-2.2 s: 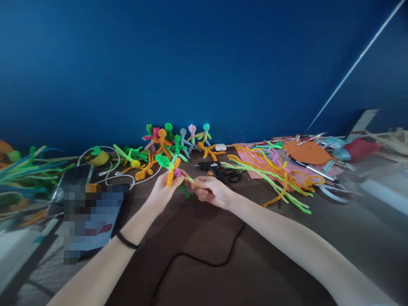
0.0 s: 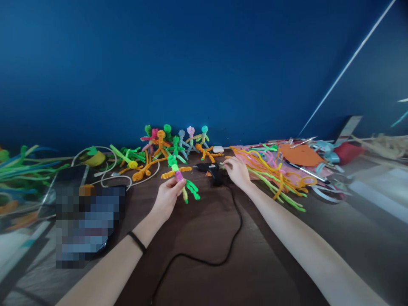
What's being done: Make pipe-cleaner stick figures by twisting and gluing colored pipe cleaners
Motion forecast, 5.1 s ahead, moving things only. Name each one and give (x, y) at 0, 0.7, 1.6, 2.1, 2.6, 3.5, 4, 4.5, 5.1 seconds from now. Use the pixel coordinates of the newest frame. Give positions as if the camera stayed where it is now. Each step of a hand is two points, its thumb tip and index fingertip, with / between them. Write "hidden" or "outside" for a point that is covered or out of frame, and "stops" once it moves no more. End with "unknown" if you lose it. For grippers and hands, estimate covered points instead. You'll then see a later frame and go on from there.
multicolored pipe-cleaner stick figure: (178, 175) (177, 175) (176, 174) (176, 172) (175, 174) (181, 177) (185, 180) (184, 181) (187, 180)
pale yellow-green pipe cleaner: (260, 177) (252, 152) (243, 130) (240, 136) (242, 161) (220, 167) stops
pale yellow-green pipe cleaner: (274, 188) (255, 171) (285, 199) stops
left hand: (186, 180)/(186, 183) (184, 179)/(182, 186) (184, 181)/(183, 182) (181, 178)/(185, 178) (179, 178)/(184, 179) (187, 187)/(191, 183) (190, 188)/(192, 185) stops
right hand: (226, 164)/(223, 166) (271, 121)/(266, 122) (270, 92)/(262, 93) (204, 168)/(205, 165) (226, 181)/(221, 181) (193, 182)/(193, 183) stops

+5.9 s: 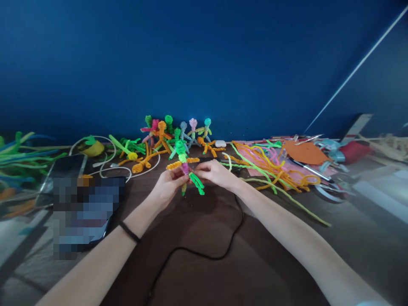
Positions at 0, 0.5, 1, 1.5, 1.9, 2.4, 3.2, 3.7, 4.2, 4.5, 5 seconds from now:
pale yellow-green pipe cleaner: (226, 156) (218, 197) (219, 199) (208, 198) (216, 197) (240, 188) (240, 189) (241, 189) (243, 186) (244, 184) (245, 182)
left hand: (194, 177)/(193, 171) (195, 174)/(191, 169) (194, 172)/(192, 168) (193, 170)/(189, 164) (192, 173)/(190, 168) (196, 173)/(192, 165) (188, 166)/(184, 165) (182, 172)/(185, 168) (189, 177)/(193, 176) (194, 176)/(191, 178) (199, 176)/(196, 177)
right hand: (191, 173)/(195, 180) (193, 175)/(195, 175) (196, 172)/(197, 176) (189, 176)/(193, 192) (191, 173)/(196, 182) (192, 175)/(195, 180) (187, 176)/(182, 190) (186, 183)/(185, 187) (194, 175)/(200, 187) (197, 171)/(198, 181) (201, 166)/(208, 178)

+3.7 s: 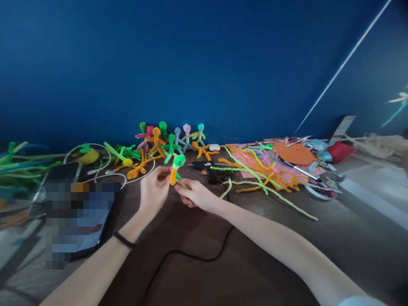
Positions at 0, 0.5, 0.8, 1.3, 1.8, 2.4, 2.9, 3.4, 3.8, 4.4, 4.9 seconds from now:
pale yellow-green pipe cleaner: (225, 192) (228, 189) (228, 187) (229, 185) (224, 190) (219, 197) (221, 188) (209, 200) (205, 207) stops
left hand: (172, 177)/(174, 174) (179, 183)/(182, 182) (183, 181)/(180, 183) (187, 181)/(185, 182) (181, 173)/(179, 171) (178, 172)/(175, 174) (174, 181)/(177, 180) (180, 175)/(177, 174) (179, 172)/(176, 171) (181, 174)/(180, 170) (187, 179)/(183, 173)
right hand: (174, 188)/(174, 192) (183, 180)/(189, 191) (186, 176)/(187, 186) (189, 172)/(196, 183) (184, 176)/(186, 188) (174, 190)/(175, 204) (183, 182)/(188, 192) (186, 176)/(191, 186) (180, 183)/(183, 193) (185, 177)/(188, 186) (183, 180)/(184, 189)

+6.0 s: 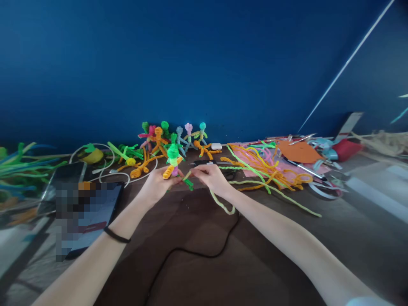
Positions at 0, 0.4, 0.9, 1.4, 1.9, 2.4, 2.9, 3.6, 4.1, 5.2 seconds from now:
multicolored pipe-cleaner stick figure: (174, 170) (169, 163) (167, 164) (170, 166) (175, 168) (169, 164) (170, 165) (169, 162) (174, 166) (171, 163)
pale yellow-green pipe cleaner: (218, 202) (214, 208) (213, 209) (214, 216) (225, 206) (186, 181) (182, 182) (211, 196) (184, 182) (217, 206)
left hand: (183, 178)/(182, 178) (183, 172)/(179, 170) (185, 172)/(181, 170) (179, 174)/(178, 175) (185, 179)/(184, 180) (185, 172)/(182, 174) (178, 171)/(177, 174) (183, 171)/(181, 172) (179, 172)/(178, 174) (188, 173)/(184, 170)
right hand: (191, 171)/(190, 179) (186, 178)/(188, 187) (185, 179)/(186, 187) (181, 188)/(190, 197) (193, 171)/(189, 176) (182, 186)/(183, 196) (183, 188)/(188, 196) (186, 176)/(190, 188) (182, 188)/(184, 197) (184, 177)/(188, 183)

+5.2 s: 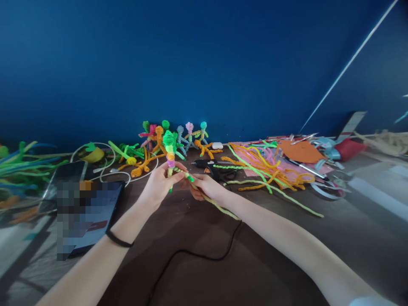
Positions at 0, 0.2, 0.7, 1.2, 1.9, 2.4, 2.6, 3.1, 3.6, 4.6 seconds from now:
multicolored pipe-cleaner stick figure: (171, 162) (170, 162) (172, 163) (181, 167) (166, 159) (174, 164) (173, 164) (169, 160) (176, 165) (168, 161)
pale yellow-green pipe cleaner: (218, 207) (218, 207) (231, 213) (226, 208) (214, 213) (219, 207) (221, 201) (212, 205) (185, 183) (188, 179)
left hand: (188, 173)/(185, 170) (189, 174)/(184, 171) (182, 175)/(180, 174) (183, 180)/(184, 182) (183, 171)/(179, 170) (179, 177)/(179, 177) (182, 179)/(179, 177) (187, 175)/(181, 172) (182, 178)/(182, 177) (185, 174)/(180, 173)
right hand: (185, 176)/(188, 183) (184, 177)/(187, 185) (184, 184)/(186, 194) (187, 179)/(191, 193) (183, 179)/(187, 191) (187, 181)/(192, 190) (191, 175)/(194, 184) (185, 182)/(187, 193) (184, 191)/(185, 198) (183, 183)/(182, 195)

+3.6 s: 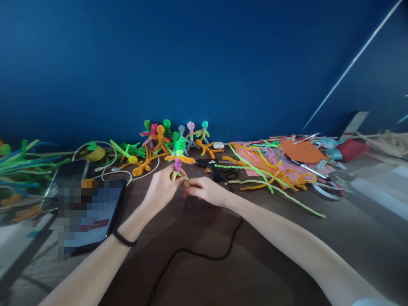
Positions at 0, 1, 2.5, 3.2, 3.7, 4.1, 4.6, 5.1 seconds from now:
multicolored pipe-cleaner stick figure: (178, 164) (170, 160) (171, 159) (181, 164) (176, 161) (173, 161) (170, 162) (182, 168)
pale yellow-green pipe cleaner: (187, 183) (190, 178) (191, 177) (186, 177) (192, 177) (189, 176) (187, 174) (189, 177)
left hand: (184, 177)/(184, 177) (187, 173)/(182, 173) (185, 169)/(181, 168) (181, 175)/(181, 177) (188, 173)/(183, 173) (182, 172)/(180, 171) (181, 170)/(180, 171) (185, 178)/(184, 179)
right hand: (186, 190)/(187, 198) (186, 182)/(184, 195) (187, 179)/(184, 187) (189, 183)/(187, 188) (191, 177)/(190, 183) (187, 186)/(192, 196) (187, 188)/(189, 196) (192, 179)/(192, 187)

